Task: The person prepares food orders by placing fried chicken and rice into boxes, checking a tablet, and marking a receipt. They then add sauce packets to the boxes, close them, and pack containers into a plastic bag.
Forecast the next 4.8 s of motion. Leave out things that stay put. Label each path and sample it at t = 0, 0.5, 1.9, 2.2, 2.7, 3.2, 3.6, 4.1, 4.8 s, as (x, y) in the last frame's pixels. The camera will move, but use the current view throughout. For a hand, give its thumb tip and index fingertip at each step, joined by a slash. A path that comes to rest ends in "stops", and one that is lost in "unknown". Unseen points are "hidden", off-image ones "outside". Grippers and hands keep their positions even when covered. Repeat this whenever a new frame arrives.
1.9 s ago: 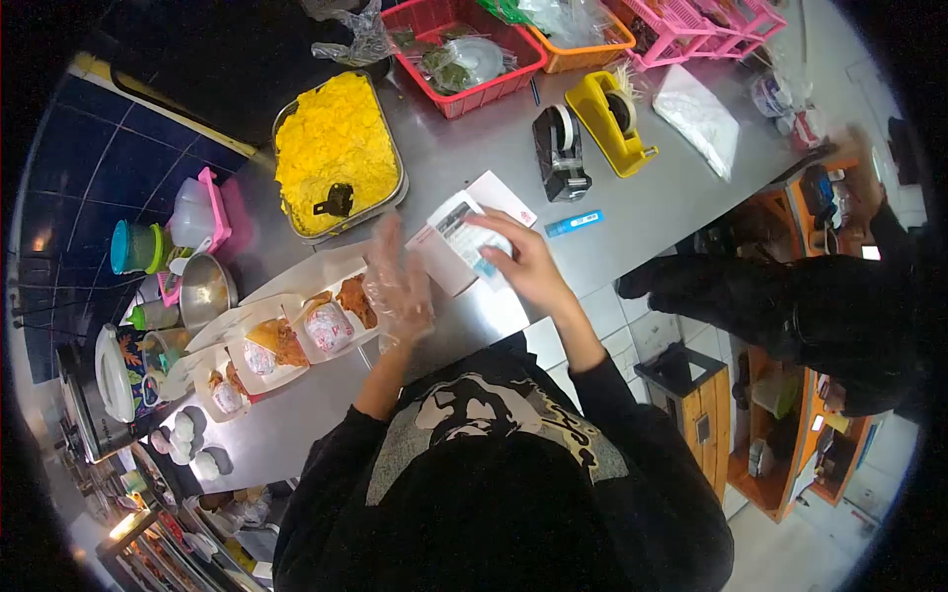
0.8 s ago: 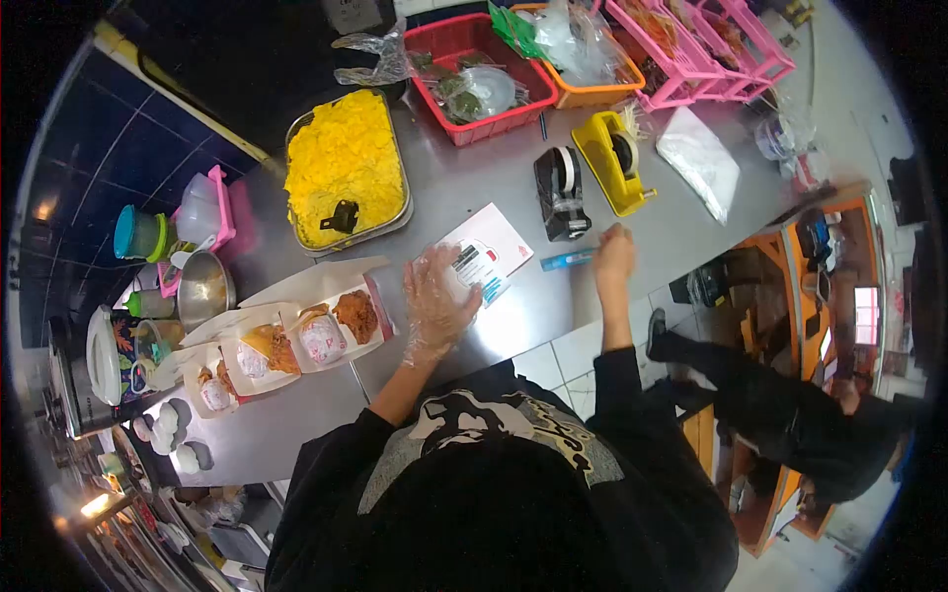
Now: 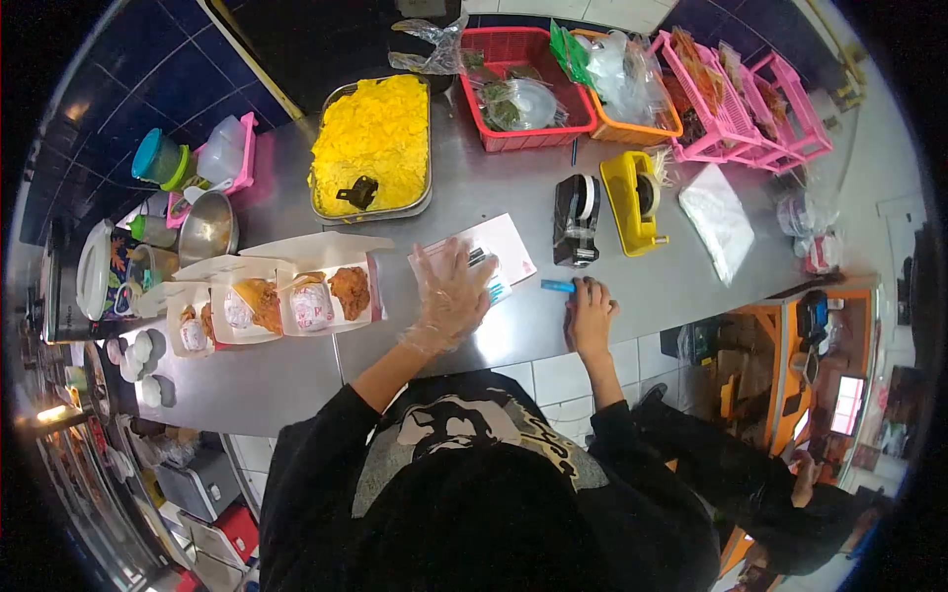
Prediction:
pale pink and red takeaway box: (478, 259) (477, 261) (499, 262) stops
blue highlighter: (563, 286) (625, 269) stops
cream and red takeaway box: (330, 297) (313, 307) (348, 316) (353, 323) (362, 325) (364, 321) (368, 322) (395, 313) (487, 268)
left hand: (484, 293)/(493, 259) (335, 328)/(312, 309) (307, 316)/(308, 290) (314, 336)/(314, 304) (349, 354)/(342, 294) (342, 366)/(357, 306) (352, 360)/(368, 306) (400, 356)/(369, 288) (501, 305)/(501, 260)
right hand: (574, 298)/(579, 289) (485, 288)/(492, 277) (411, 318)/(399, 290) (407, 335)/(404, 304) (394, 362)/(366, 303) (396, 365)/(363, 338) (394, 358)/(363, 339) (596, 237)/(588, 243) (520, 301)/(537, 268)

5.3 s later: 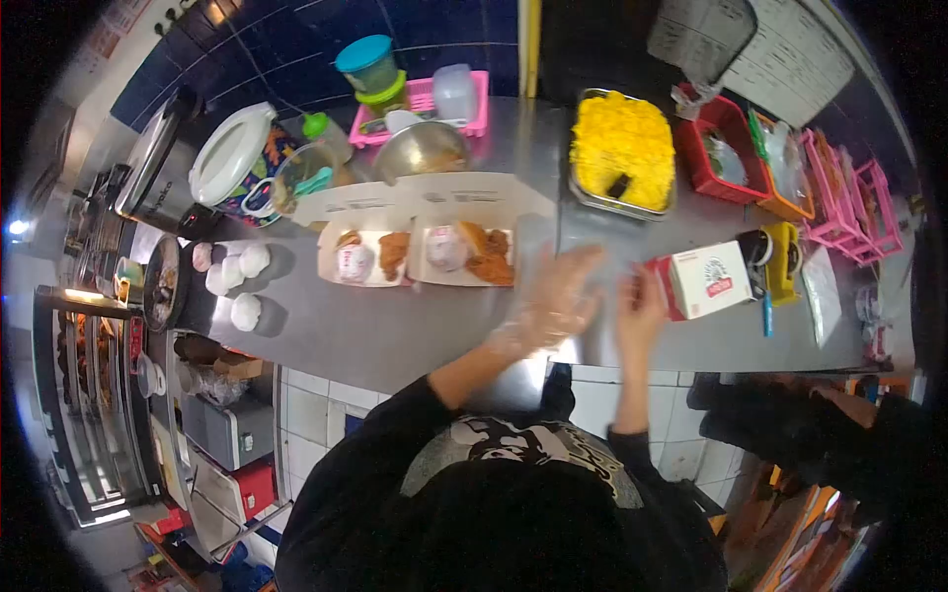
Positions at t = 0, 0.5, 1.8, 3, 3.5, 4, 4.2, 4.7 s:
pale pink and red takeaway box: (464, 249) (517, 284) (507, 303) (522, 281) (532, 304) (740, 262) (742, 264) (729, 262)
left hand: (601, 292)/(596, 250) (462, 230)/(460, 213) (481, 279)/(471, 244) (519, 321)/(523, 259) (565, 335)/(531, 276) (730, 300)/(732, 240) (734, 297)/(743, 253) (680, 276)/(679, 224)
right hand: (620, 280)/(636, 259) (593, 259)/(612, 239) (538, 333)/(534, 282) (790, 299)/(794, 292) (798, 304)/(794, 304) (782, 321)/(778, 313) (747, 301)/(749, 285) (741, 298)/(762, 271)

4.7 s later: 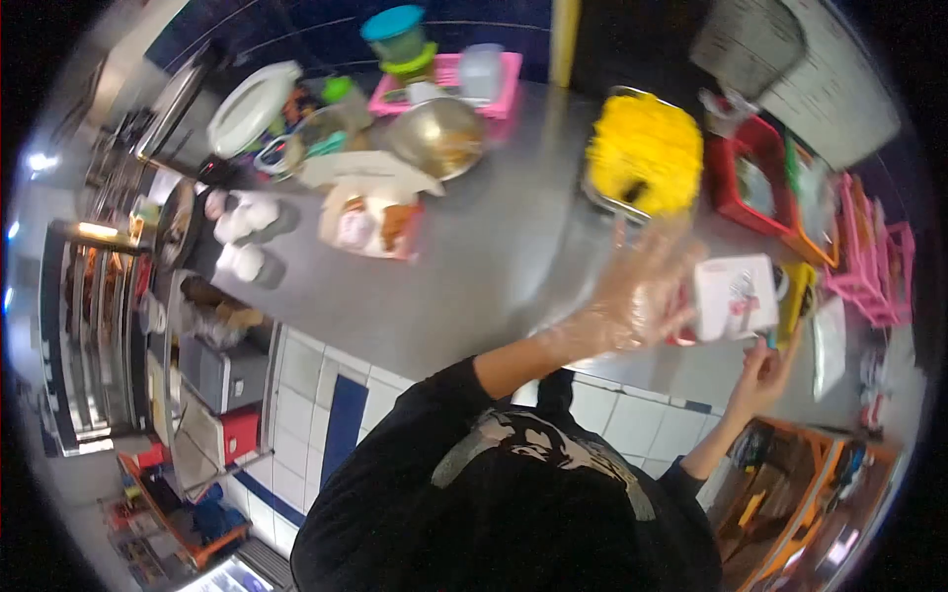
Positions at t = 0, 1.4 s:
pale pink and red takeaway box: (732, 296) (526, 244)
pale pink and red takeaway box: (372, 222) (371, 258)
left hand: (673, 301)/(682, 244) (327, 261)/(328, 227)
right hand: (740, 336)/(768, 312) (381, 262)/(391, 241)

